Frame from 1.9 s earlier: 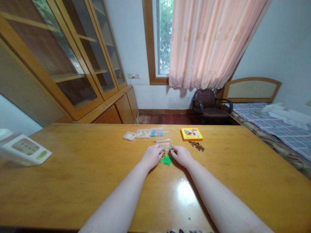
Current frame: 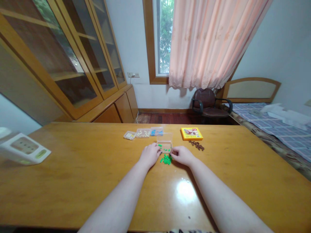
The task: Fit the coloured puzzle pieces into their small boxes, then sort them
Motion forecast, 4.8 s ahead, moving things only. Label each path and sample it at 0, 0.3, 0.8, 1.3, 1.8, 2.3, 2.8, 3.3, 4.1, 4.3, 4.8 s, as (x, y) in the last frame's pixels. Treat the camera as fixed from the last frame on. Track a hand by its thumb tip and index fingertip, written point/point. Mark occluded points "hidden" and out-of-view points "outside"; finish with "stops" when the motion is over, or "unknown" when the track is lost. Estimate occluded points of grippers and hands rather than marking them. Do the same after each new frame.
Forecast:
left hand: (161, 152)/(160, 152) (163, 154)/(164, 153) (164, 156)/(167, 154) (162, 156)/(163, 156) (162, 153)/(162, 154) (160, 156)/(161, 156) (161, 148)/(162, 148) (155, 158)/(155, 158) (159, 149)/(160, 147) (163, 156)/(165, 156) (162, 161)/(167, 162)
right hand: (172, 155)/(172, 158) (172, 158)/(171, 158) (171, 157)/(168, 156) (171, 156)/(170, 157) (171, 156)/(169, 157) (171, 151)/(170, 151) (171, 151)/(169, 150) (171, 151)/(169, 150) (171, 154)/(169, 155) (172, 159)/(171, 162) (172, 157)/(173, 162)

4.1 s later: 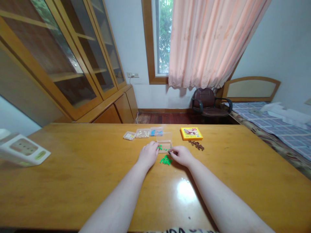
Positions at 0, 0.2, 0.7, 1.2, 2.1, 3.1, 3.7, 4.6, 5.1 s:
left hand: (158, 149)/(159, 147) (163, 156)/(165, 156) (162, 161)/(167, 162) (161, 158)/(165, 157) (161, 156)/(165, 156) (162, 156)/(163, 157) (169, 163)/(169, 162) (162, 160)/(165, 160) (164, 160)/(164, 160)
right hand: (171, 154)/(169, 155) (172, 159)/(171, 162) (172, 157)/(173, 162) (170, 160)/(168, 161) (170, 158)/(169, 158) (170, 157)/(170, 158) (172, 147)/(171, 149) (173, 163)/(169, 162) (173, 161)/(172, 163)

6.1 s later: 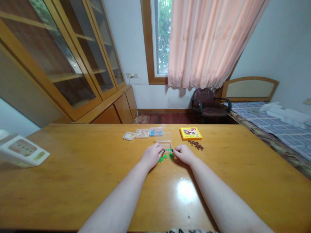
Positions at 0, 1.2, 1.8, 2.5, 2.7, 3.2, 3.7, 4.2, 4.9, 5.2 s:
left hand: (163, 151)/(165, 151) (167, 159)/(167, 160) (161, 151)/(162, 150) (161, 154)/(161, 156) (161, 155)/(160, 157) (160, 150)/(160, 150) (165, 157)/(167, 156) (167, 160)/(169, 159) (166, 158)/(167, 159) (161, 149)/(161, 148)
right hand: (173, 151)/(177, 158) (172, 150)/(177, 157) (169, 157)/(168, 157) (170, 156)/(169, 156) (170, 157)/(169, 156) (170, 153)/(170, 154) (175, 157)/(171, 156) (174, 154)/(171, 153) (174, 161)/(171, 159) (173, 158)/(171, 159)

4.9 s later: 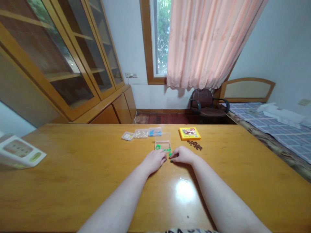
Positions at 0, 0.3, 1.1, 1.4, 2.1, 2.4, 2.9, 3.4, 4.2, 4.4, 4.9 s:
left hand: (165, 159)/(165, 159) (159, 149)/(160, 148) (158, 162)/(158, 161) (159, 158)/(160, 158) (159, 150)/(160, 149) (157, 152)/(157, 153) (157, 159)/(156, 161) (157, 160)/(157, 160) (157, 155)/(157, 156) (156, 157)/(157, 158) (157, 158)/(157, 160)
right hand: (172, 161)/(170, 159) (171, 158)/(170, 159) (171, 150)/(170, 149) (171, 150)/(169, 150) (170, 151)/(169, 153) (169, 152)/(168, 153) (166, 159)/(162, 156) (166, 160)/(163, 160) (169, 149)/(168, 149) (171, 147)/(170, 147) (164, 160)/(159, 156)

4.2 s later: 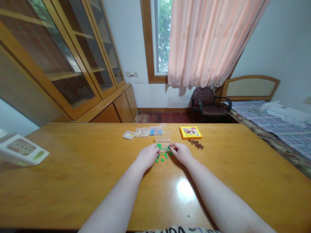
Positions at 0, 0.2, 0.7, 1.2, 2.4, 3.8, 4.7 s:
left hand: (158, 154)/(158, 155) (157, 156)/(158, 157) (158, 157)/(158, 159) (158, 149)/(158, 148) (158, 156)/(156, 155) stops
right hand: (170, 148)/(169, 148) (172, 147)/(171, 146) (165, 159)/(160, 155) (167, 157)/(163, 156) (171, 154)/(171, 155) (171, 148)/(171, 148) (173, 155)/(173, 155)

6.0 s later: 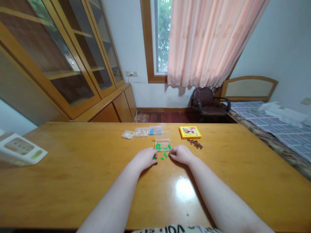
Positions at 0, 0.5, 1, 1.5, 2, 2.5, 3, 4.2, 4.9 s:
small green puzzle pieces: (164, 156) (164, 156) (164, 156) (164, 156) (164, 156) (164, 156) (164, 156) (163, 158) (167, 147)
left hand: (155, 162)/(156, 159) (156, 159)/(156, 160) (163, 154)/(164, 152) (165, 158)/(165, 157) (163, 157)/(164, 157) (162, 157)/(163, 157) (160, 149)/(160, 148) (158, 156)/(158, 156) (156, 156)/(150, 154)
right hand: (170, 155)/(170, 155) (170, 155)/(169, 155) (170, 155)/(169, 155) (170, 155)/(169, 155) (168, 158)/(167, 159) (169, 152)/(168, 152) (168, 153)/(167, 152) (165, 159)/(165, 160) (169, 149)/(168, 148)

